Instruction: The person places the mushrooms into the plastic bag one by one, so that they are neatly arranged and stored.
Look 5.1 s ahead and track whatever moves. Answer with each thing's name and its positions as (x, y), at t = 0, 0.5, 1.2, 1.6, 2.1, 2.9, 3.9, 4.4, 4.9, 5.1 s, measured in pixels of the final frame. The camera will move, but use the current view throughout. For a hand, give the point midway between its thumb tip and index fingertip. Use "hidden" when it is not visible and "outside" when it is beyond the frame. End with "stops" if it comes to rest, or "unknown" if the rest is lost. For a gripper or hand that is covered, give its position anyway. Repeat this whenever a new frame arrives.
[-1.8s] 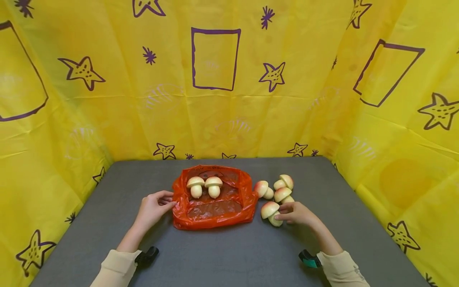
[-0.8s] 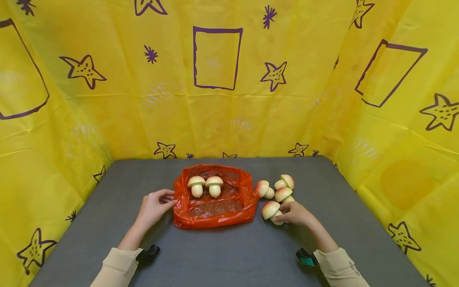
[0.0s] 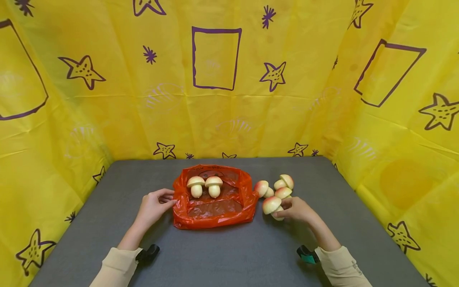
cream mushroom with reddish cap: (274, 208) (271, 199) (261, 187) (255, 181) (246, 176) (230, 168) (228, 171) (231, 176) (232, 180) (232, 181)
right hand: (274, 215) (272, 207) (261, 193) (254, 187) (244, 181) (227, 173) (226, 178) (229, 181) stops

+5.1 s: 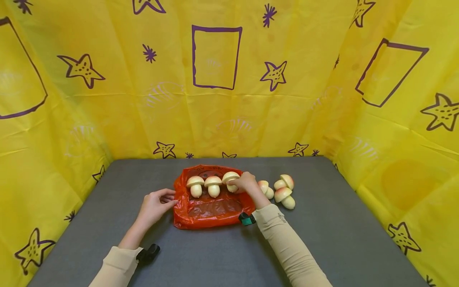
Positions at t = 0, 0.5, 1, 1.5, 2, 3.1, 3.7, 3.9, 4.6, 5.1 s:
right hand: (231, 184) (230, 186) (232, 186) (232, 188) (235, 188) (235, 181) (246, 174) (253, 173) (271, 175) (289, 182)

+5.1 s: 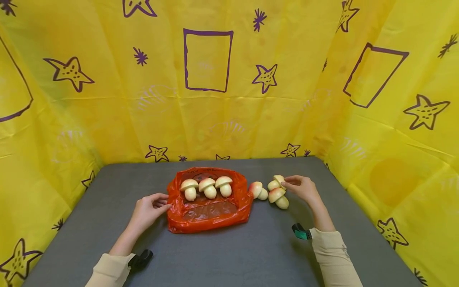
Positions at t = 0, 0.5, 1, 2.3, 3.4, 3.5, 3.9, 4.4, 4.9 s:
cream mushroom with reddish cap: (279, 198) (279, 198) (279, 198) (278, 199) (278, 198) (278, 197) (276, 193) (273, 189) (264, 188)
right hand: (282, 182) (285, 194) (282, 200) (279, 204) (277, 203) (277, 203) (276, 198) (274, 193) (264, 192)

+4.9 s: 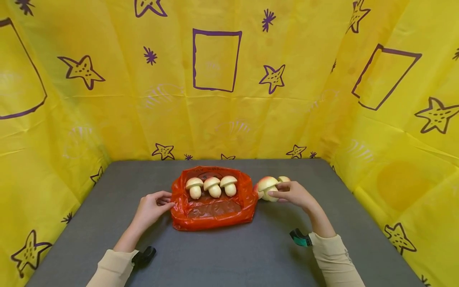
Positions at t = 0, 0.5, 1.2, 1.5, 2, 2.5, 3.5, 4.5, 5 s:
cream mushroom with reddish cap: (269, 188) (259, 186) (245, 183) (238, 183) (228, 181) (217, 182) (201, 189) (197, 203) (197, 205)
right hand: (269, 193) (258, 193) (245, 191) (238, 191) (230, 190) (219, 189) (201, 195) (195, 207) (196, 211)

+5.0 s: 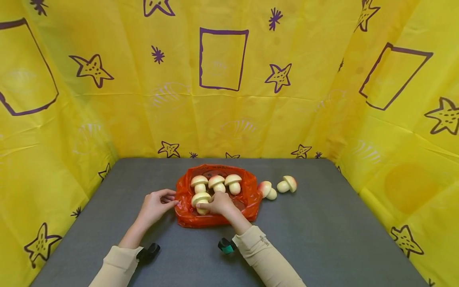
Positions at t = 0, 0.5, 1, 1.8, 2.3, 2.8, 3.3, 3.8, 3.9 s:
right hand: (201, 208) (202, 212) (206, 213) (225, 187) (250, 178) (269, 181) (274, 187) (268, 193) (267, 194)

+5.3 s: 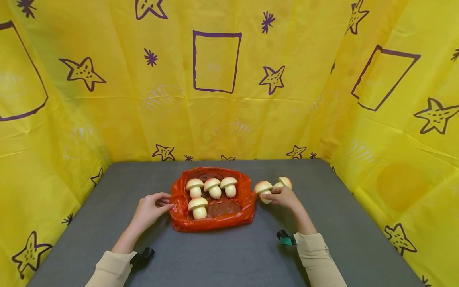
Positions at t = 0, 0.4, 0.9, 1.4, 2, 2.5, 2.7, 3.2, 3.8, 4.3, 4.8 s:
cream mushroom with reddish cap: (264, 191) (264, 186) (261, 182) (257, 182) (248, 182) (235, 183) (231, 184) (226, 187) (220, 192) (219, 198) (219, 203)
right hand: (264, 198) (264, 192) (261, 189) (256, 188) (247, 187) (234, 188) (230, 189) (223, 193) (218, 199) (219, 207) (218, 212)

